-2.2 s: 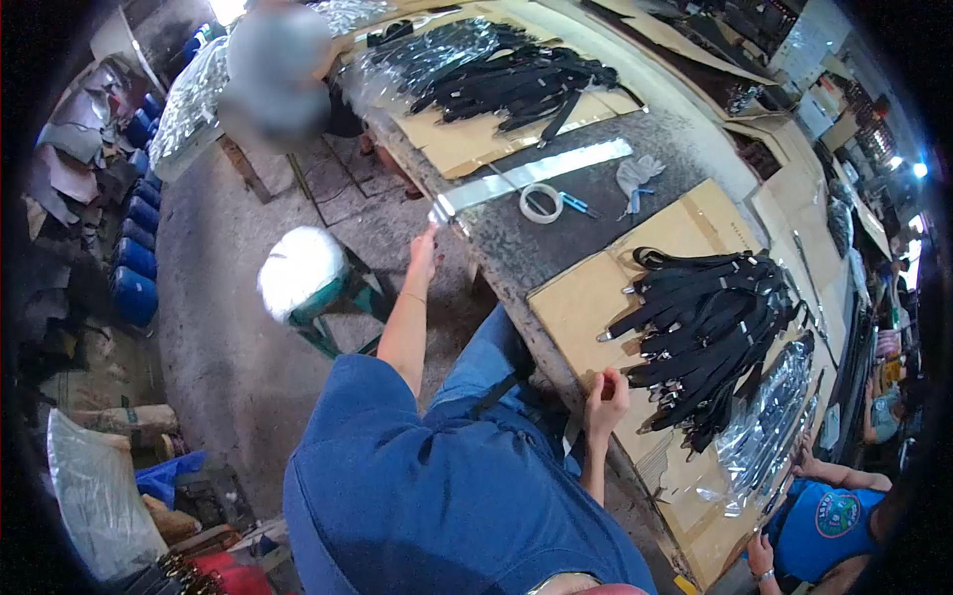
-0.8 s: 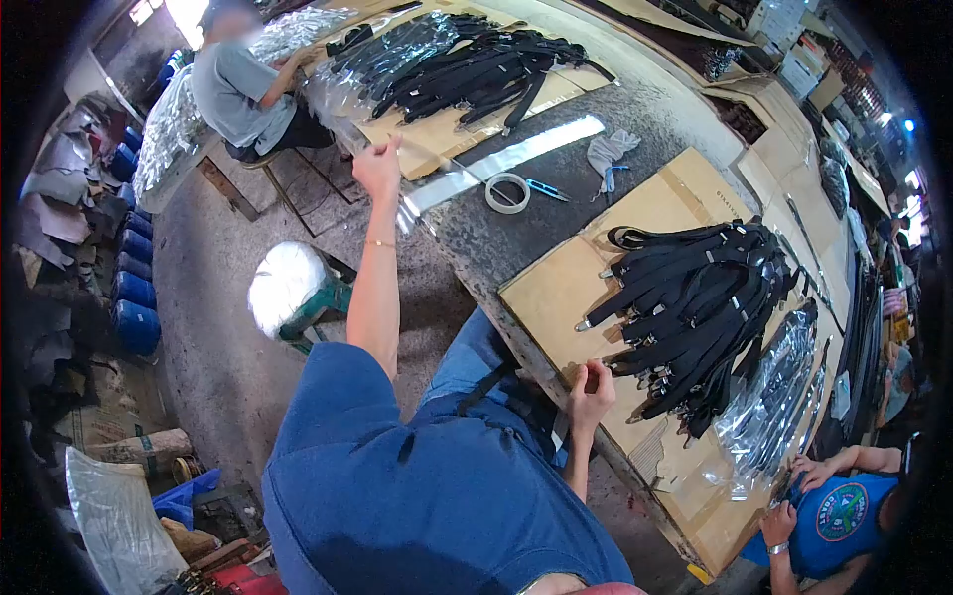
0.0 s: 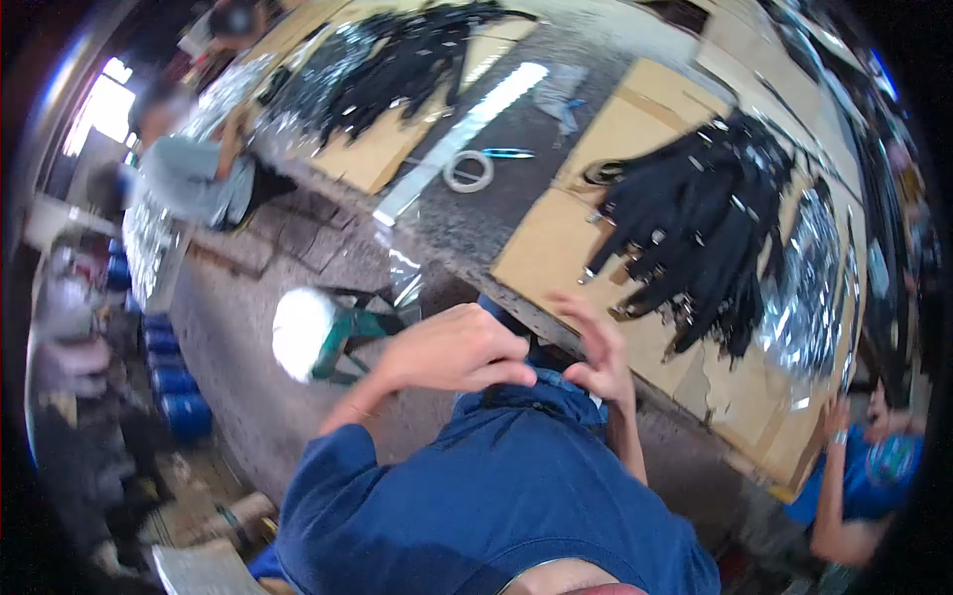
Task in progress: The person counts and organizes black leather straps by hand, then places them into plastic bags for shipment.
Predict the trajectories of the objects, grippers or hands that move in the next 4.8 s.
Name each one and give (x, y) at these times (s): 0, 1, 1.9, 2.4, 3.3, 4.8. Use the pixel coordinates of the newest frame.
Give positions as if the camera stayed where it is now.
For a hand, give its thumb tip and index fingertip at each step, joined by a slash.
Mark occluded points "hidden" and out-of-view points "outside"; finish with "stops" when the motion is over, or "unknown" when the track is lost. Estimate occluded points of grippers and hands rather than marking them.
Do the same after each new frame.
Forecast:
long clear plastic sleeve: (405, 277) (562, 322) stops
left hand: (528, 383)/(495, 364) (588, 284)/(591, 288) (581, 273)/(565, 242) (579, 280)/(573, 256) (580, 283)/(566, 272) (582, 283)/(575, 285)
right hand: (554, 364)/(560, 307) (580, 312)/(575, 311) (581, 307)/(576, 308) (581, 308)/(577, 309) (577, 313)/(573, 313) (575, 313)/(569, 315)

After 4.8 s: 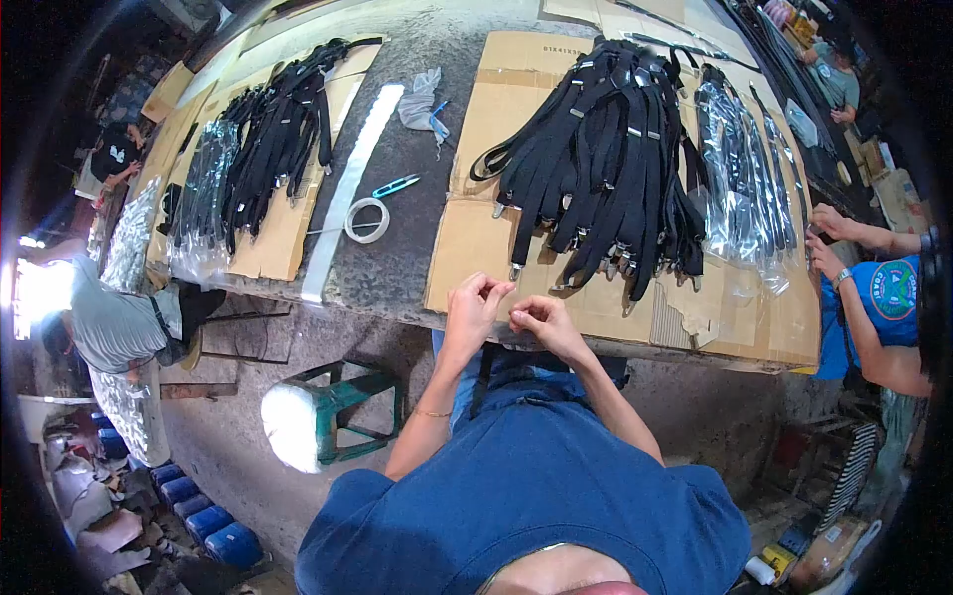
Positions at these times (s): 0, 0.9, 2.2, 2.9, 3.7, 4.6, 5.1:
long clear plastic sleeve: (502, 324) (499, 323) (492, 309) (496, 306) (510, 291) (513, 292) (527, 290)
left hand: (508, 285)/(503, 289) (502, 290)/(494, 297) (494, 281)/(494, 278) (500, 281)/(495, 279) (515, 263)/(516, 261) (524, 253)/(526, 250) (542, 247)/(544, 243)
right hand: (516, 313)/(512, 316) (512, 311)/(507, 312) (514, 274)/(516, 271) (520, 249)/(531, 242) (519, 249)/(525, 251) (532, 197)/(525, 198) (561, 182)/(546, 189)

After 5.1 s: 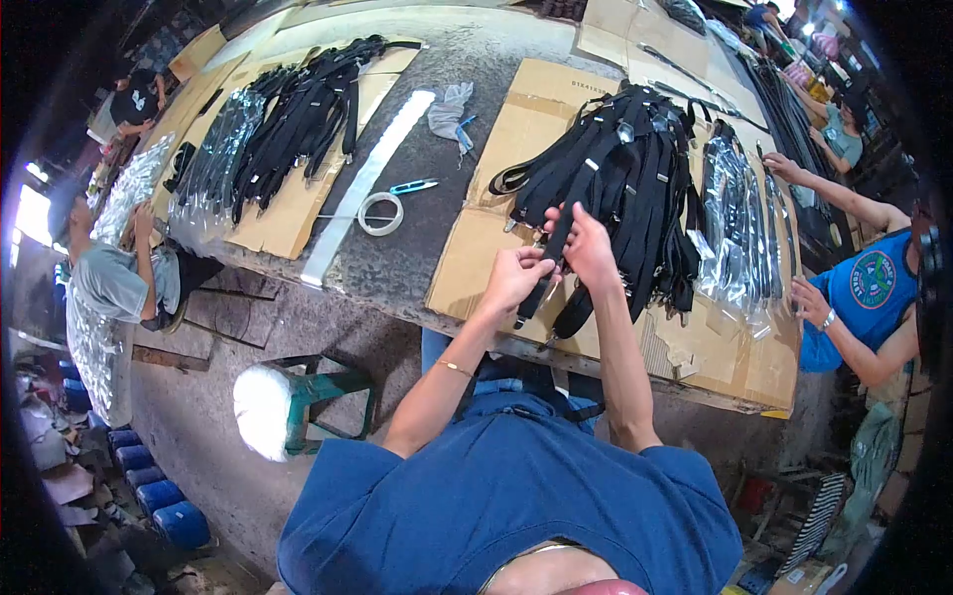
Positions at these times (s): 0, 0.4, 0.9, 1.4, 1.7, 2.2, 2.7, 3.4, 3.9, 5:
black suspender strap with metal clips: (563, 226) (567, 221) (573, 212) (568, 226) (574, 218) (589, 201) (602, 185) (617, 172) (610, 160) (564, 176)
long clear plastic sleeve: (532, 300) (553, 267) (557, 257) (563, 257) (555, 270) (563, 257) (563, 247) (553, 227) (518, 179) (508, 177)
left hand: (552, 262)/(554, 259) (568, 223)/(569, 224) (573, 200)/(575, 202) (572, 211)/(574, 208) (571, 231)/(570, 229) (587, 207)/(584, 202) (602, 192)/(598, 189) (611, 175)/(609, 176) (602, 92)/(597, 86) (311, 300)/(311, 302)
right hand: (578, 205)/(563, 210) (579, 209)/(570, 211) (592, 191)/(590, 191) (581, 196)/(566, 194) (593, 197)/(570, 186) (610, 180)/(586, 158) (642, 180)/(625, 149) (612, 224)/(619, 192) (567, 325)/(555, 334) (557, 321)/(553, 306)

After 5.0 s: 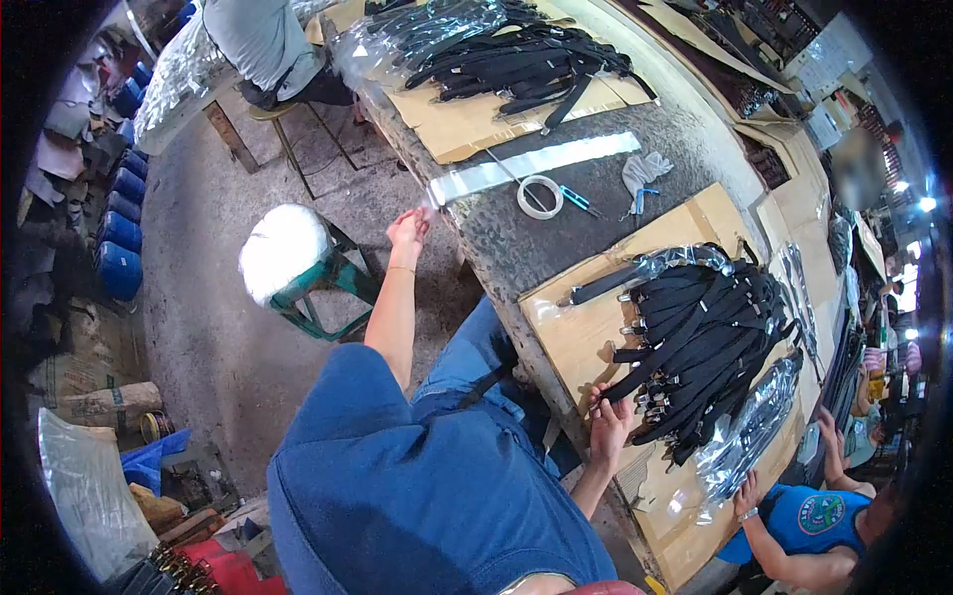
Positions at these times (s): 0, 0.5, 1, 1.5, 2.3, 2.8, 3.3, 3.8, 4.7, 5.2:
black suspender strap with metal clips: (700, 305) (696, 320) (690, 326) (697, 329) (693, 329) (704, 325) (709, 323) (704, 326) (698, 337) (704, 342)
long clear plastic sleeve: (529, 164) (428, 165) (343, 131) (601, 392) (544, 398) (563, 399) (580, 400) (589, 401) (607, 388) (607, 394)
left hand: (418, 206)/(415, 207) (307, 169)/(306, 171) (61, 169)/(75, 158) (534, 435)/(532, 433) (542, 342)/(540, 350) (373, 287)/(370, 281) (617, 392)/(612, 390) (616, 394)/(610, 392) (609, 397)/(618, 374) (602, 401)/(615, 380)
right hand: (605, 398)/(610, 385) (607, 401)/(612, 387) (609, 401)/(612, 385) (611, 403)/(613, 388) (607, 395)/(612, 385) (615, 400)/(620, 388) (616, 402)/(620, 397) (611, 401)/(618, 388) (633, 399)/(636, 392) (649, 388)/(655, 381)

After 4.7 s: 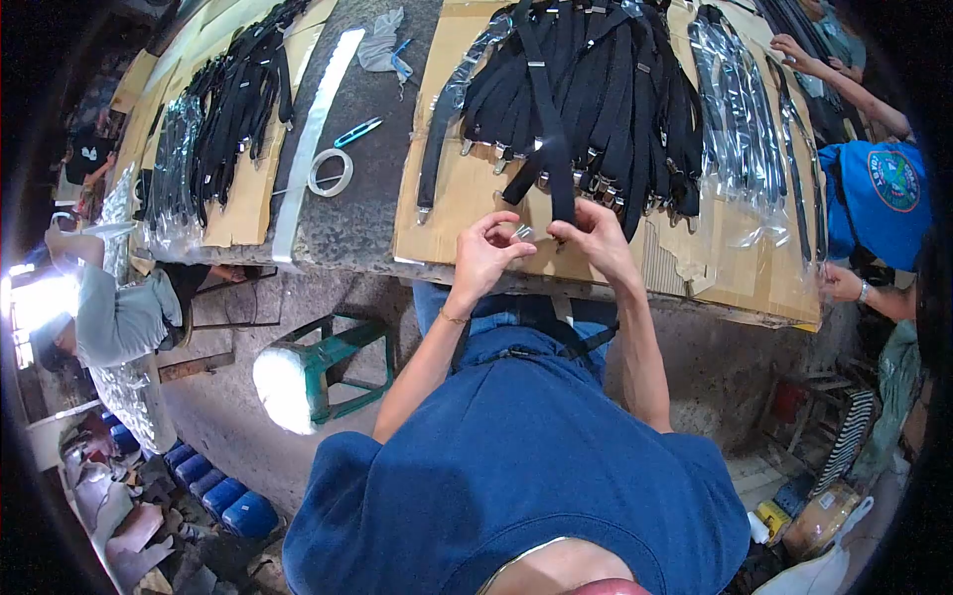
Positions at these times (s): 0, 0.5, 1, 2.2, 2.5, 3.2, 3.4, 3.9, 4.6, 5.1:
black suspender strap with metal clips: (543, 104) (549, 103) (549, 102) (543, 106) (532, 113) (522, 91) (522, 77) (532, 77) (531, 71) (514, 57)
long clear plastic sleeve: (521, 242) (531, 244) (531, 241) (531, 238) (518, 235) (509, 211) (507, 197) (510, 191) (518, 181) (513, 183)
left hand: (531, 248)/(519, 218) (533, 255)/(525, 225) (538, 250)/(528, 223) (542, 213)/(525, 193) (525, 188)/(505, 167) (521, 154)/(501, 136) (519, 133)/(499, 116) (527, 115)/(508, 101) (527, 70)/(509, 59) (510, 75)/(487, 73)
right hand: (551, 228)/(551, 214) (550, 204)/(551, 189) (544, 206)/(544, 194) (543, 180)/(546, 176) (535, 161)/(528, 163) (519, 50)/(501, 62) (512, 41)/(505, 43) (525, 40)/(521, 38) (535, 49)/(536, 51) (504, 21)/(501, 24)

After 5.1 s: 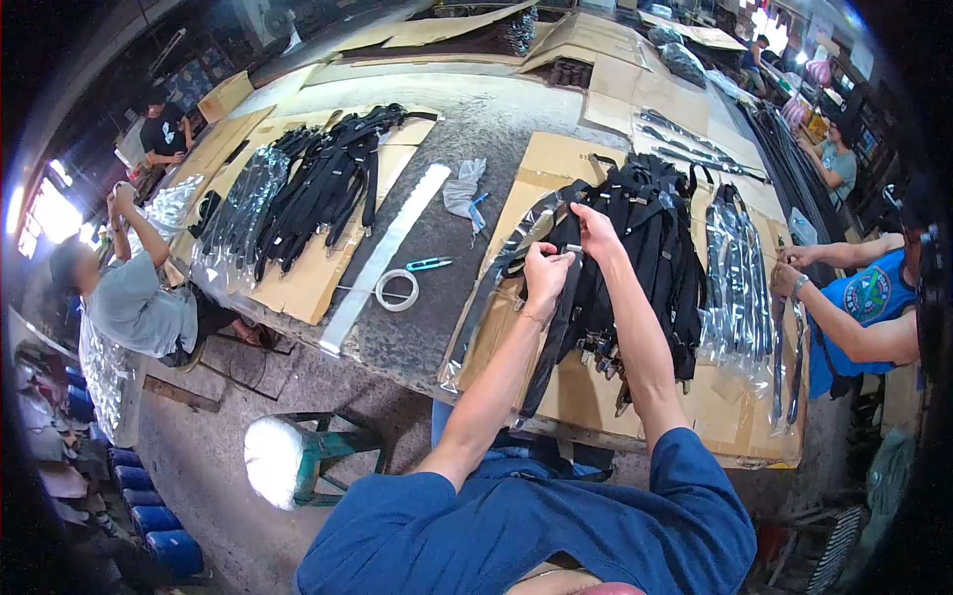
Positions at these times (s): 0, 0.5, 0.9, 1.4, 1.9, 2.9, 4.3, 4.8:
black suspender strap with metal clips: (573, 238) (578, 233) (573, 226) (577, 231) (570, 196) (584, 191) (570, 238) (569, 233)
long clear plastic sleeve: (552, 342) (552, 332) (548, 323) (549, 317) (543, 287) (546, 306) (559, 264) (556, 265)
left hand: (568, 254)/(552, 248) (573, 248)/(558, 238) (572, 232)/(558, 223) (575, 224)/(561, 213) (582, 168)/(566, 154) (589, 207)/(572, 197) (596, 144)/(578, 147) (590, 131)/(576, 135)
right hand: (571, 203)/(568, 206) (574, 204)/(578, 203) (576, 200)/(574, 190) (582, 204)/(583, 198) (598, 149)/(586, 153) (594, 164)/(594, 159) (583, 267)/(581, 264) (525, 352)/(536, 347)

